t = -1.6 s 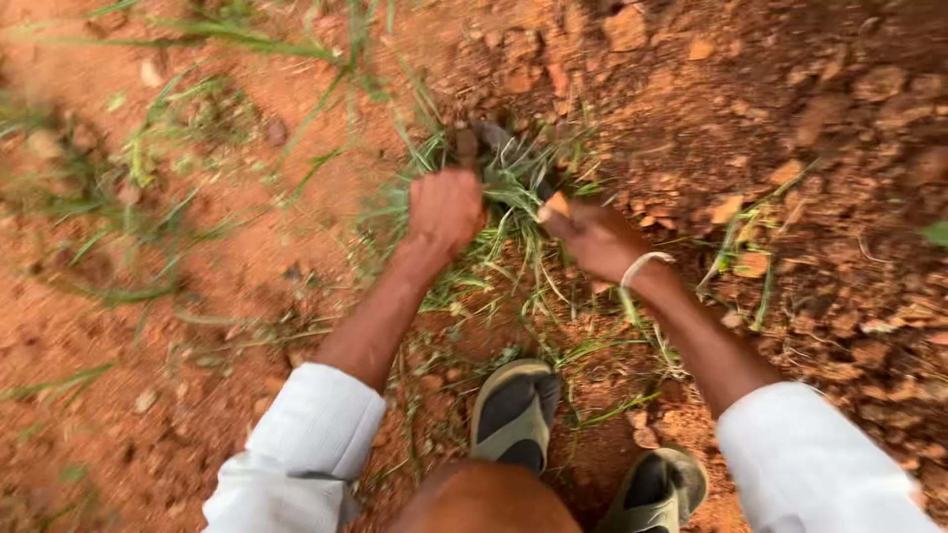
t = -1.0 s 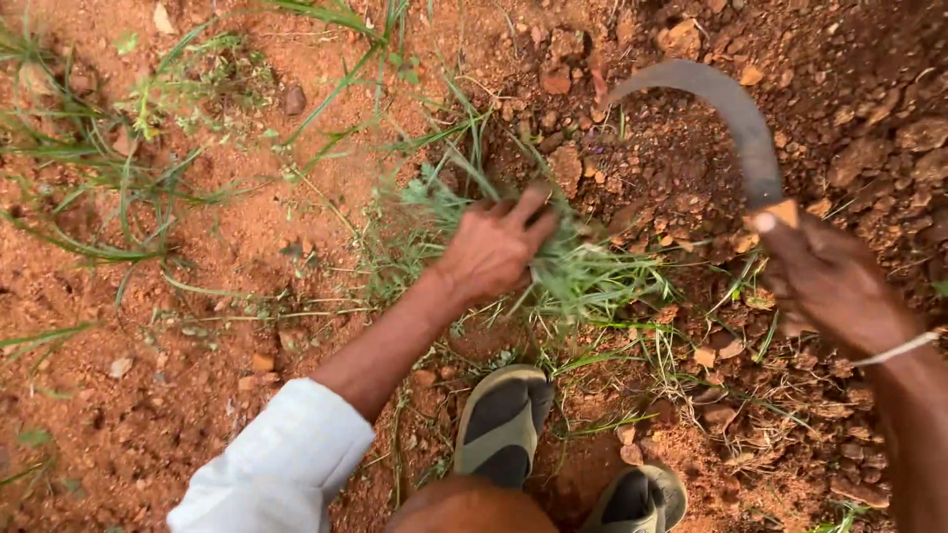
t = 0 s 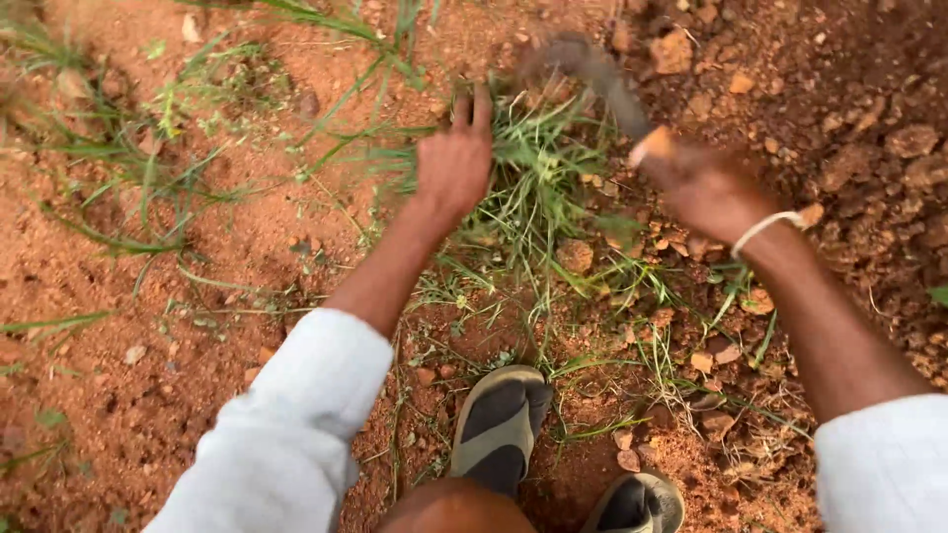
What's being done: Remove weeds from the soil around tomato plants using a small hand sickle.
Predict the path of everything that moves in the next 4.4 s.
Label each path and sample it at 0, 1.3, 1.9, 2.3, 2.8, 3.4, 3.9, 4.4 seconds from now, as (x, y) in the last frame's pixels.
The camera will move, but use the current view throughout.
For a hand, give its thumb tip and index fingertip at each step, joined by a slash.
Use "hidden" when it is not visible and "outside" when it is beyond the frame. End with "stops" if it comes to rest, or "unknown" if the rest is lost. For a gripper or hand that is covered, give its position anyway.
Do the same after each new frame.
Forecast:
curved hand sickle with orange handle: (624, 104) (544, 148) (488, 163) (467, 222) (501, 240) (479, 256) (498, 212) (537, 169)
bunch of green grassy weeds: (504, 166) (439, 297) (394, 315) (348, 322) (345, 333) (351, 323) (346, 320) (289, 307)
left hand: (468, 135)/(481, 103) (414, 301)/(411, 293) (348, 347)/(349, 328) (324, 360)/(295, 335) (303, 374)/(278, 351) (314, 368)/(299, 349) (309, 355)/(284, 321) (249, 333)/(219, 307)
right hand: (657, 151)/(656, 171) (582, 198)/(606, 215) (535, 205)/(556, 214) (507, 256)/(535, 270) (534, 274)/(560, 283) (516, 296)/(534, 307) (523, 255)/(540, 271) (549, 209)/(558, 245)

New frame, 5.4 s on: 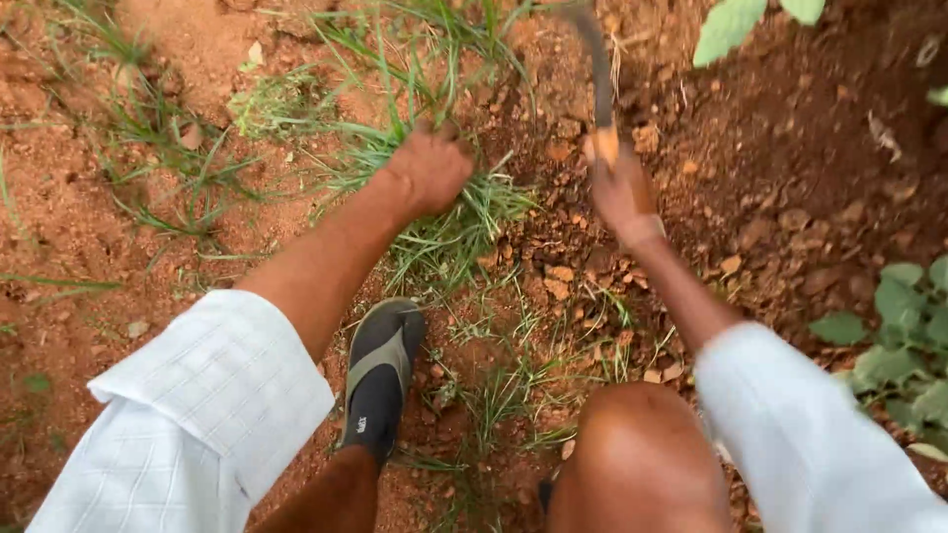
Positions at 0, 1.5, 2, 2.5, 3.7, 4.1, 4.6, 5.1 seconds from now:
curved hand sickle with orange handle: (601, 86) (684, 94) (734, 94) (671, 122) (675, 84) (619, 66) outside (655, 59)
bunch of green grassy weeds: (444, 200) (505, 153) (524, 141) (542, 118) (537, 133) (501, 135) (504, 109) (548, 50)
left hand: (446, 179)/(444, 172) (501, 134)/(530, 109) (519, 113)/(548, 98) (539, 87)/(568, 86) (558, 106)/(556, 110) (501, 119)/(503, 123) (497, 105)/(526, 73) outside
right hand: (598, 160)/(594, 154) (663, 150)/(671, 156) (692, 146)/(699, 149) (626, 178)/(629, 189) (639, 133)/(635, 138) (581, 127)/(587, 135) (629, 38)/(645, 47) (627, 121)/(633, 134)

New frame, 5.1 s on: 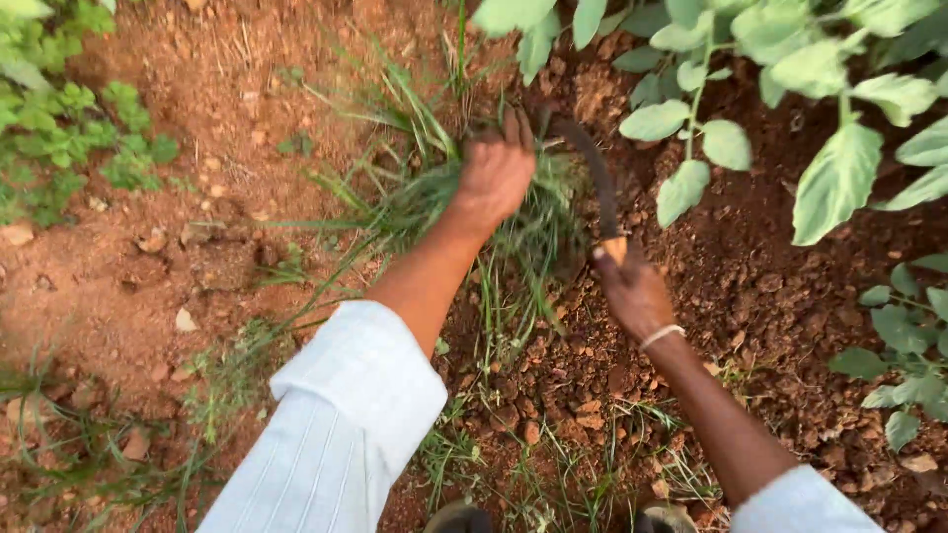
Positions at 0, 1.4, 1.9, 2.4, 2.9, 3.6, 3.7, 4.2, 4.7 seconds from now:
curved hand sickle with orange handle: (601, 187) (557, 146) (595, 87) (545, 156) (574, 110) (475, 188) (497, 223) (513, 212) (499, 212)
bunch of green grassy weeds: (501, 204) (471, 172) (496, 243) (452, 208) (443, 199) (437, 275) (437, 279) (465, 351) (429, 283)
left hand: (503, 150)/(511, 108) (467, 120)/(458, 135) (465, 229)/(473, 230) (427, 158)/(423, 122) (418, 150)/(419, 151) (425, 250)/(412, 210) (429, 259)/(428, 269) (478, 332)/(475, 322) (413, 248)/(401, 234)
right hand: (604, 246)/(608, 249) (554, 196)/(554, 214) (574, 148)/(576, 178) (551, 216)/(554, 218) (564, 171)/(563, 184) (504, 238)/(515, 231) (531, 273)/(542, 260) (533, 274)/(550, 278) (522, 267)/(526, 271)

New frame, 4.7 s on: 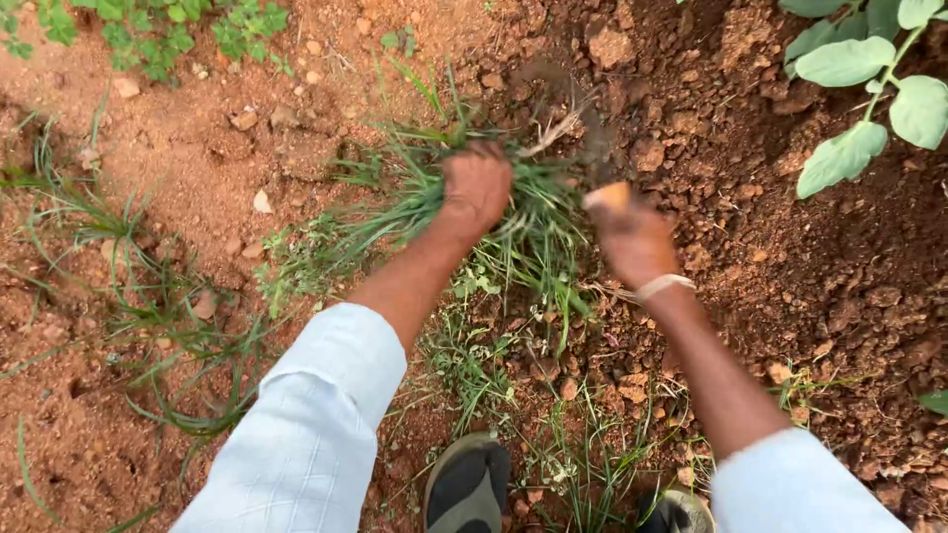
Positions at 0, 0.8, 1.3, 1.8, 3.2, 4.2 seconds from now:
curved hand sickle with orange handle: (595, 142) (575, 206) (550, 197) (540, 149) (570, 286) (585, 167)
bunch of green grassy weeds: (496, 210) (512, 268) (467, 217) (454, 175) (477, 284) (451, 262)
left hand: (489, 170)/(480, 153) (492, 253)/(493, 256) (458, 182)/(458, 192) (440, 125)/(446, 96) (469, 252)/(460, 245) (436, 260)/(444, 230)
right hand: (606, 205)/(606, 213) (591, 265)/(598, 264) (564, 261)/(567, 275) (550, 196)/(547, 204) (590, 328)/(595, 332) (584, 233)/(585, 251)

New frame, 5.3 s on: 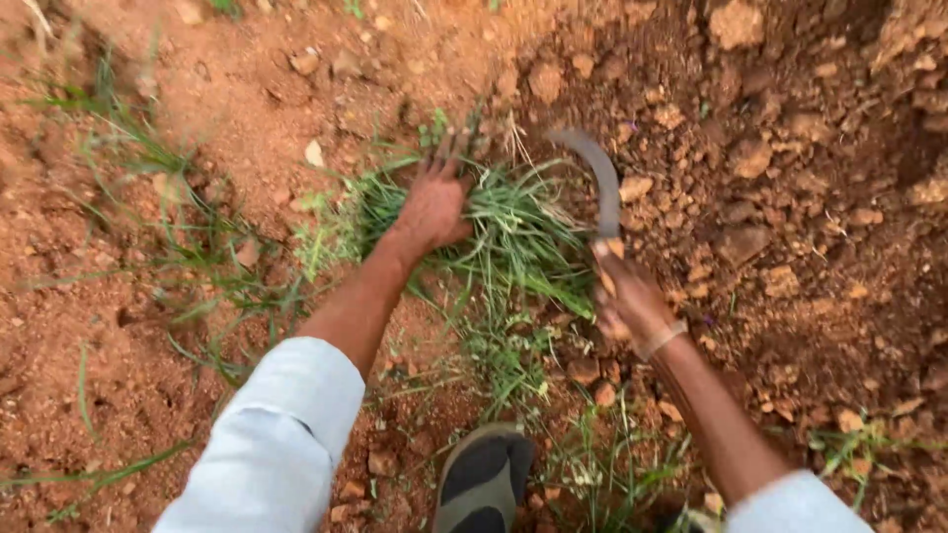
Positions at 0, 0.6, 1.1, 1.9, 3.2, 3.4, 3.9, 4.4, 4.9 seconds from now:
curved hand sickle with orange handle: (607, 188) (612, 187) (570, 130) (536, 178) (521, 138) (510, 229) (530, 210) (472, 218) (493, 271)
bunch of green grassy weeds: (477, 222) (467, 216) (502, 279) (465, 231) (426, 229) (416, 245) (447, 316) (403, 251) (442, 321)
left hand: (465, 220)/(464, 184) (465, 182)/(467, 159) (500, 260)/(493, 246) (459, 211)/(453, 207) (389, 211)/(379, 180) (380, 214)/(374, 208) (446, 317)/(439, 303) (381, 244)/(373, 236) (404, 331)/(411, 319)
right hand: (600, 245)/(585, 257) (605, 246)/(604, 256) (558, 179)/(561, 209) (542, 247)/(545, 260) (529, 208)/(525, 210) (532, 292)/(530, 284) (546, 280)/(547, 289) (485, 277)/(487, 295) (521, 326)/(516, 323)

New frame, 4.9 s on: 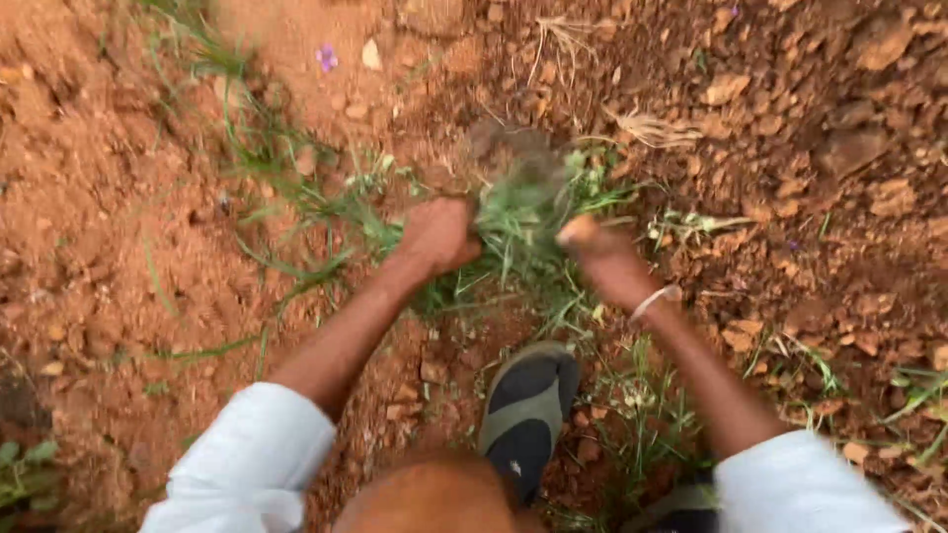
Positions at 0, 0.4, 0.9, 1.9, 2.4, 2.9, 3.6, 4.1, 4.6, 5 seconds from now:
curved hand sickle with orange handle: (551, 181) (614, 158) (609, 191) (798, 100) outside outside outside outside outside outside
bunch of green grassy weeds: (493, 234) (543, 248) (547, 279) (589, 76) (620, 79) (602, 74) (591, 92) (596, 81) (597, 85) (595, 73)
left hand: (455, 241)/(462, 231) (528, 272)/(537, 209) (530, 284)/(529, 283) (550, 70)/(552, 36) (579, 83)/(589, 18) (591, 60)/outside (583, 72)/(560, 68) (584, 80)/(575, 70) (574, 81)/(575, 30) (569, 72)/(574, 24)
right hand: (577, 239)/(571, 238) (633, 212)/(647, 229) (625, 247)/(632, 254) (744, 204)/(733, 216) (775, 31)/(748, 73) outside/(712, 1) outside outside outside outside

